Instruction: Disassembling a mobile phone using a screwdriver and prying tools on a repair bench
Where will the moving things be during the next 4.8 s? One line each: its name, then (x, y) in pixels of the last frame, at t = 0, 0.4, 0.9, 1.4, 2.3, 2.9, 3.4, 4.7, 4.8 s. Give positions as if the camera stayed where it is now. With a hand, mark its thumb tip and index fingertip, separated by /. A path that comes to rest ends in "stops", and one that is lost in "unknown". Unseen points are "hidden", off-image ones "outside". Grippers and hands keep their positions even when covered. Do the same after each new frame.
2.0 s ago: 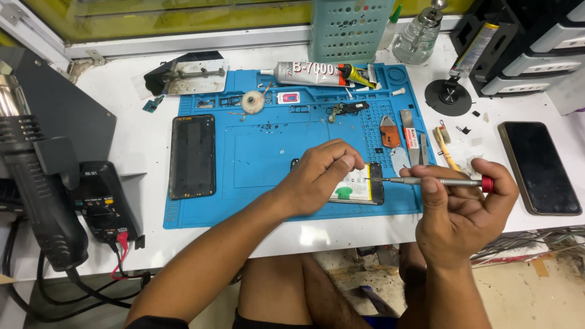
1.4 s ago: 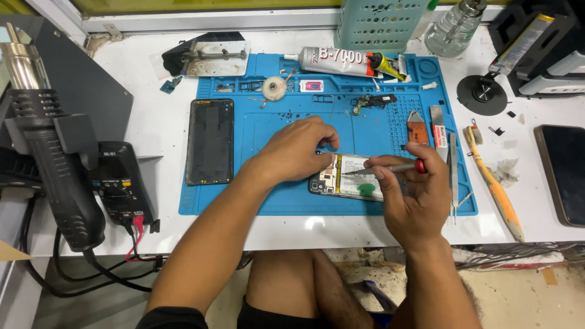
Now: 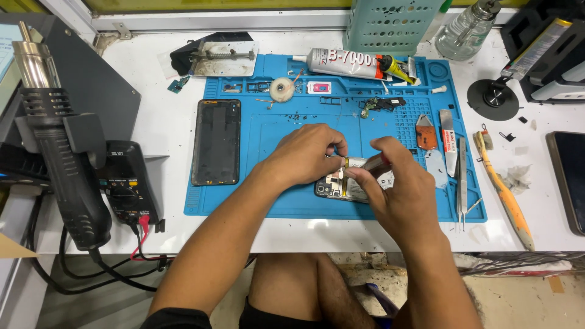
precision screwdriver with red cap: (373, 167) (377, 161) (366, 158) (367, 160) (374, 171) (508, 162) (482, 166) (472, 175) (472, 175)
opened phone body with cracked screen: (356, 180) (361, 179) (368, 179) (371, 179) (367, 180) (369, 179) (376, 173) (369, 140) (361, 133)
left hand: (338, 163)/(341, 160) (336, 166)/(342, 160) (347, 187)/(344, 166) (350, 188)/(345, 165) (350, 189)/(344, 164) (336, 203)/(340, 157) (338, 195)/(352, 148) (384, 155)/(406, 132) (371, 145)/(394, 120)
right hand: (354, 169)/(376, 142) (362, 169)/(379, 137) (359, 172)/(366, 142) (364, 174)/(370, 144) (359, 175)/(386, 151) (501, 172)/(514, 155) (483, 182)/(491, 162) (356, 188)/(400, 134) (356, 181)/(409, 126)

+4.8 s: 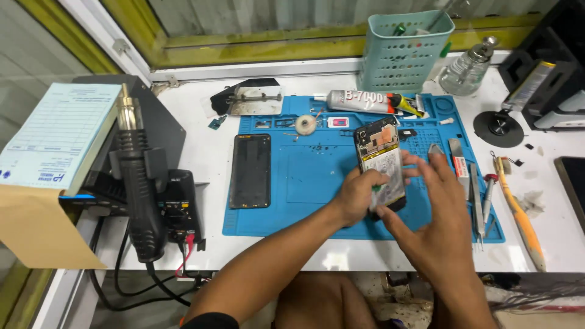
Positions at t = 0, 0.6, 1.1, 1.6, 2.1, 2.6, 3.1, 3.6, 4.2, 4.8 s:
opened phone body with cracked screen: (381, 165) (363, 168) (363, 167) (360, 172) (360, 174) (360, 174) (362, 177) (363, 175) (361, 171) (378, 179)
dark teal Vivo back cover: (250, 171) (251, 168) (255, 162) (384, 170) (381, 174) (385, 172) (382, 175) (380, 171) (375, 170) (383, 178)
left hand: (391, 175)/(409, 154) (371, 168)/(388, 155) (363, 165)/(383, 150) (335, 141)/(398, 156) (349, 146)/(392, 161) (347, 145)/(395, 158) (350, 147)/(396, 156) (365, 154)/(394, 167) (361, 154)/(397, 148) (374, 162)/(401, 159)
right hand: (381, 207)/(423, 158) (237, 216)/(234, 206) (290, 192)/(285, 186) (416, 213)/(413, 189) (412, 214)/(406, 192) (414, 216)/(409, 194) (412, 216)/(406, 195) (410, 214)/(405, 196) (383, 220)/(392, 196) (378, 227)/(392, 203)

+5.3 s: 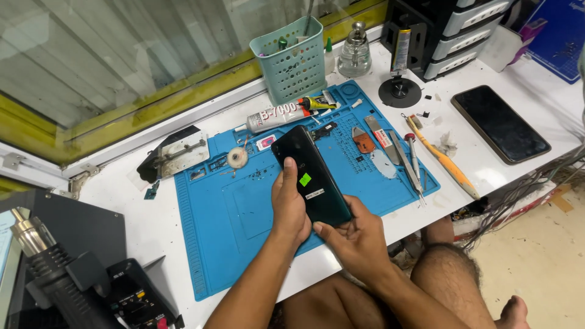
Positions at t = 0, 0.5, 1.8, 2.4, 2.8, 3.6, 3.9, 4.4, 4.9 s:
opened phone body with cracked screen: (309, 178) (317, 182) (316, 200) (320, 202) (326, 206) (332, 210) (341, 210) (350, 203) (347, 182)
dark teal Vivo back cover: (312, 177) (307, 184) (313, 204) (321, 205) (326, 209) (332, 212) (341, 213) (350, 205) (350, 187)
left hand: (288, 158)/(307, 152) (292, 161)/(310, 165) (325, 188)/(317, 177) (340, 201)/(305, 204) (346, 207)/(310, 206) (350, 204)/(320, 211) (351, 204)/(320, 211) (345, 210)/(339, 207) (337, 193)/(331, 178)
right hand: (315, 226)/(324, 197) (330, 229)/(321, 228) (331, 198)/(348, 219) (356, 192)/(327, 187) (337, 214)/(323, 195) (350, 213)/(336, 203) (347, 219)/(335, 204) (365, 206)/(345, 197) (400, 179)/(388, 168)

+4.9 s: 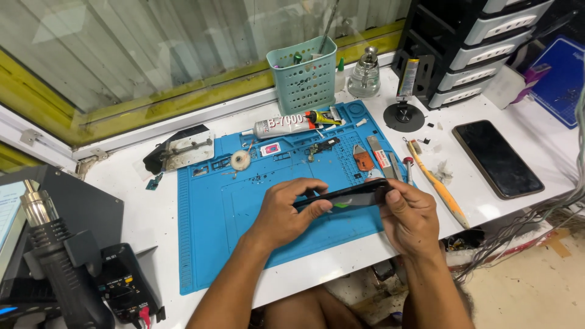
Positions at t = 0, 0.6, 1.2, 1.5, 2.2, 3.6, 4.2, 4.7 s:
opened phone body with cracked screen: (343, 193) (346, 202) (359, 192) (351, 212) (350, 200) (325, 213) (312, 198) (302, 194)
dark teal Vivo back cover: (345, 198) (346, 204) (360, 196) (351, 213) (350, 205) (332, 216) (322, 199) (304, 194)
left hand: (331, 201)/(328, 187) (342, 209)/(341, 201) (335, 207)/(334, 175) (333, 264)/(348, 199) (303, 212)/(344, 198) (334, 199)/(335, 192) (314, 181)/(314, 185) (297, 173)/(309, 179)
right hand: (394, 197)/(384, 185) (371, 199)/(371, 192) (406, 190)/(403, 182) (370, 202)/(365, 191) (395, 194)/(392, 186) (391, 228)/(387, 215) (388, 235)/(380, 224) (400, 232)/(394, 225)

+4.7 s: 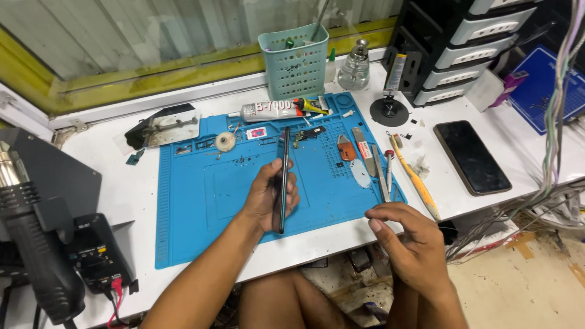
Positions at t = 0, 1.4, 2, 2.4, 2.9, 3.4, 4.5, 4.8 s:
opened phone body with cracked screen: (282, 181) (288, 197) (300, 211) (304, 206) (331, 217) (355, 229) (441, 220) (435, 220)
dark teal Vivo back cover: (285, 181) (289, 198) (306, 214) (315, 211) (331, 220) (347, 231) (440, 221) (433, 221)
left hand: (279, 160)/(291, 166) (291, 170)/(306, 185) (309, 190)/(313, 194) (311, 189)/(317, 185) (332, 216)/(340, 200) (321, 226)/(344, 198) (257, 139)/(259, 138) (264, 143)/(258, 147)
right hand: (373, 222)/(367, 215) (369, 222)/(363, 213) (368, 221)/(363, 215) (367, 222)/(363, 215) (345, 219)/(349, 191) (362, 217)/(346, 191) (441, 202)/(412, 180) (431, 204)/(402, 179)

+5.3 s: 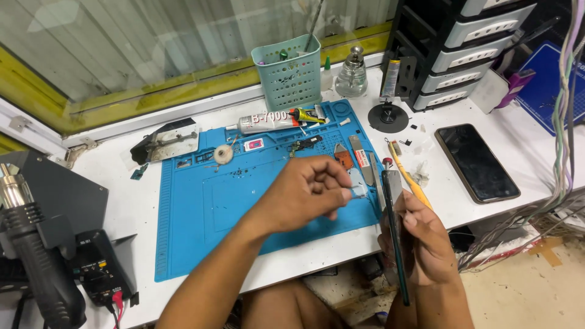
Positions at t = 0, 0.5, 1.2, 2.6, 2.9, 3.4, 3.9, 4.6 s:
opened phone body with cracked screen: (398, 233) (385, 233) (381, 230) (377, 233) (379, 235) (379, 235) (379, 236) (374, 233)
dark teal Vivo back cover: (394, 235) (382, 235) (364, 234) (358, 237) (360, 238) (360, 239) (360, 240) hidden
small dark SIM tray: (359, 190) (357, 193) (339, 196) (334, 198) (336, 203) (337, 201) (338, 202) hidden
left hand: (351, 195)/(348, 189) (358, 195)/(355, 193) (342, 190)/(343, 197) (332, 189)/(323, 194) (330, 192)/(325, 199) (330, 193)/(323, 199) (331, 193)/(324, 200) (343, 198)/(333, 205)
right hand: (404, 218)/(400, 203) (392, 216)/(376, 197) (383, 216)/(381, 186) (380, 219)/(378, 190) (382, 221)/(378, 192) (382, 220)/(378, 192) (380, 221)/(374, 192) (376, 222)/(378, 189)

